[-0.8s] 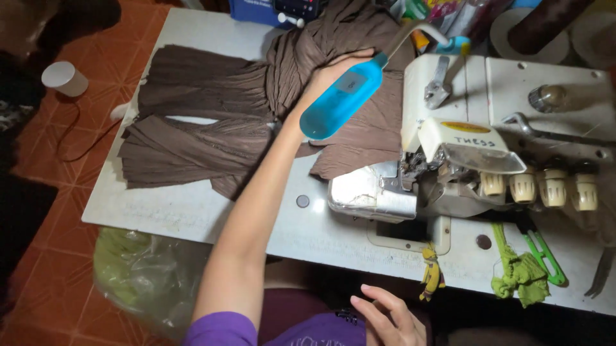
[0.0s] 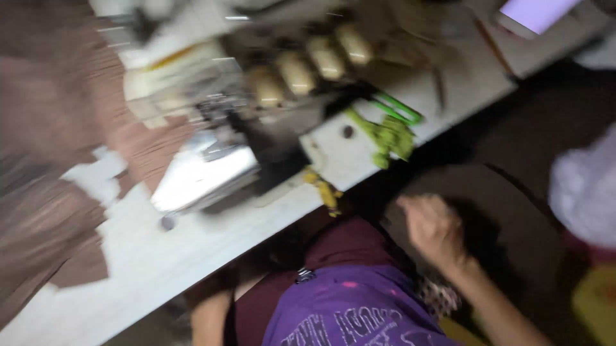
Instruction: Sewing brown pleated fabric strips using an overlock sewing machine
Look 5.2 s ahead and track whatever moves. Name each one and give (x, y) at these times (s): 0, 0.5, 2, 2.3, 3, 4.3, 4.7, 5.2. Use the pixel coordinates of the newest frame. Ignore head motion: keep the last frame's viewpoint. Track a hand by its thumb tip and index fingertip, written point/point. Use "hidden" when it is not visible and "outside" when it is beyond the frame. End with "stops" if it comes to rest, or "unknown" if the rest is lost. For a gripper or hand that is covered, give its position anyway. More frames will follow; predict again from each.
stack of brown pleated fabric: (481, 226) (476, 228) (304, 296) outside (238, 285) hidden hidden hidden
brown pleated fabric panel: hidden hidden hidden hidden hidden outside (210, 209) (211, 186)
right hand: (411, 208)/(402, 205) (518, 209)/(541, 202) (344, 304)/(318, 271) (265, 309)/(229, 295) (248, 225)/(256, 215) (213, 342)/(208, 321) (255, 232)/(247, 209) (275, 218)/(264, 196)

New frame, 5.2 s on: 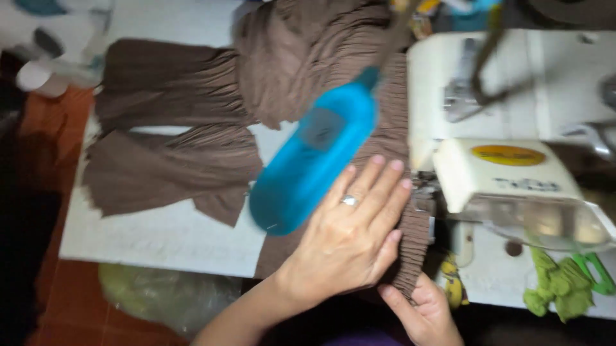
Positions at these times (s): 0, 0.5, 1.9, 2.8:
brown pleated fabric panel: (356, 235) (348, 223) (360, 241) (359, 233)
left hand: (394, 231)/(408, 183) (194, 55)/(195, 44) (389, 231)/(375, 239) (408, 209)/(388, 218)
right hand: (385, 290)/(382, 259) (397, 267)/(397, 236) (392, 278)/(389, 246) (385, 294)/(388, 258)

